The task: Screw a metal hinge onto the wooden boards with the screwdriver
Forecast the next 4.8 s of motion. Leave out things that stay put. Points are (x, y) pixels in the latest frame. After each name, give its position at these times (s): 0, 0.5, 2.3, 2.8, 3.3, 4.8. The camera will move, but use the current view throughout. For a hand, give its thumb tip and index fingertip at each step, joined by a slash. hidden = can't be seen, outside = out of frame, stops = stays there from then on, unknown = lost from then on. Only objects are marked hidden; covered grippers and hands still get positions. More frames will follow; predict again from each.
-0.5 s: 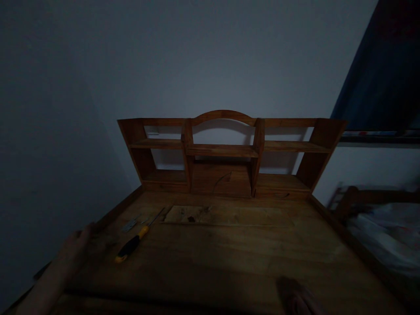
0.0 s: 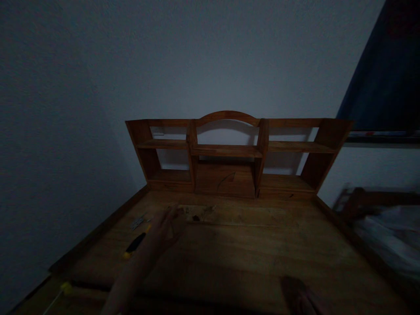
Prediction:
small wooden block: (175, 225) (233, 245) (233, 240) stops
metal hinge: (138, 222) (138, 222) (194, 207) (228, 213) (227, 213) (228, 210)
left hand: (175, 227)/(176, 206) (249, 274)/(259, 266) (190, 205)/(189, 204) (224, 212)/(225, 210) (223, 211)/(225, 210) (227, 214)/(228, 209)

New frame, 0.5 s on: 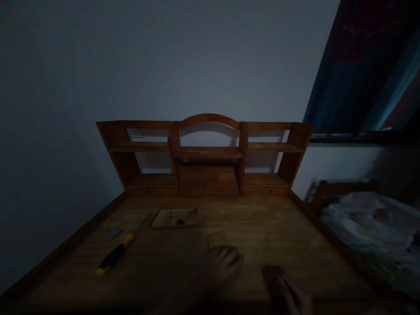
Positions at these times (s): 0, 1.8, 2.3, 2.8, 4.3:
metal hinge: (113, 234) (178, 209) (213, 213) (212, 212) (213, 209)
left hand: (234, 269)/(244, 259) (175, 208)/(174, 207) (210, 212)/(211, 210) (209, 211)/(211, 211) (212, 214)/(213, 209)
right hand: (280, 285)/(275, 278) (237, 225)/(235, 230) (221, 210)/(220, 210) (221, 213)/(218, 211) (217, 213)/(218, 214)

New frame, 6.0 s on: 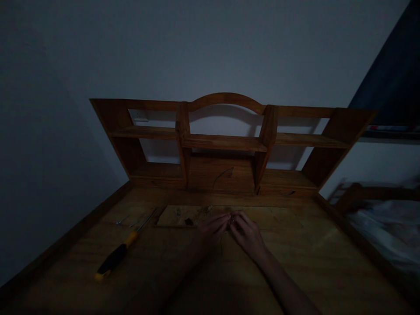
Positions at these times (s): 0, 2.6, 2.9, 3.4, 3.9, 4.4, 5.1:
metal hinge: (230, 220) (236, 226) stops
left hand: (226, 224)/(232, 217) (229, 246)/(234, 221) stops
right hand: (233, 225)/(228, 223) (242, 225)/(242, 224) (242, 226)/(242, 224) (243, 228)/(237, 220) (243, 230)/(234, 224) stops

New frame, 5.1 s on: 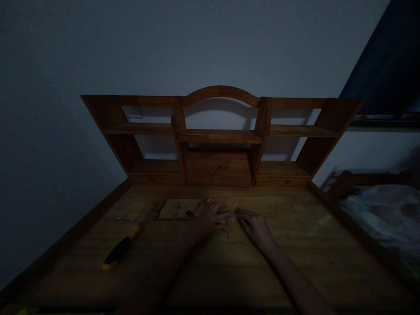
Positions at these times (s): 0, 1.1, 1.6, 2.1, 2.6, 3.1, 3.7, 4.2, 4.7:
left hand: (227, 231)/(232, 213) (195, 196)/(198, 192) unknown
right hand: (241, 219)/(232, 213) (241, 219)/(233, 213) (241, 218)/(233, 214) (241, 217)/(232, 215) (241, 218)/(233, 215) (242, 217)/(236, 214) (244, 216)/(238, 213) (244, 216)/(240, 217) (244, 217)/(240, 218)

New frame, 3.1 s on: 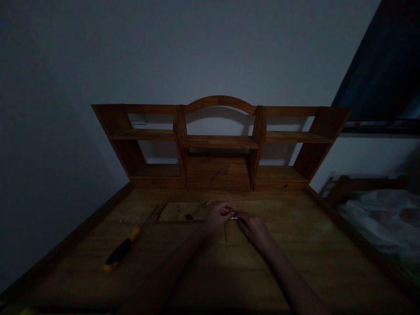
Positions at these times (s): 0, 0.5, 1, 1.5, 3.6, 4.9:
yellow and black screwdriver: (131, 240) (131, 240) (131, 240) (131, 240) (234, 155) (245, 184)
right hand: (241, 220)/(234, 217) (242, 220)/(237, 216) (242, 219)/(238, 220) (242, 220)/(238, 221) (224, 156)/(236, 139) (242, 182)/(246, 172)

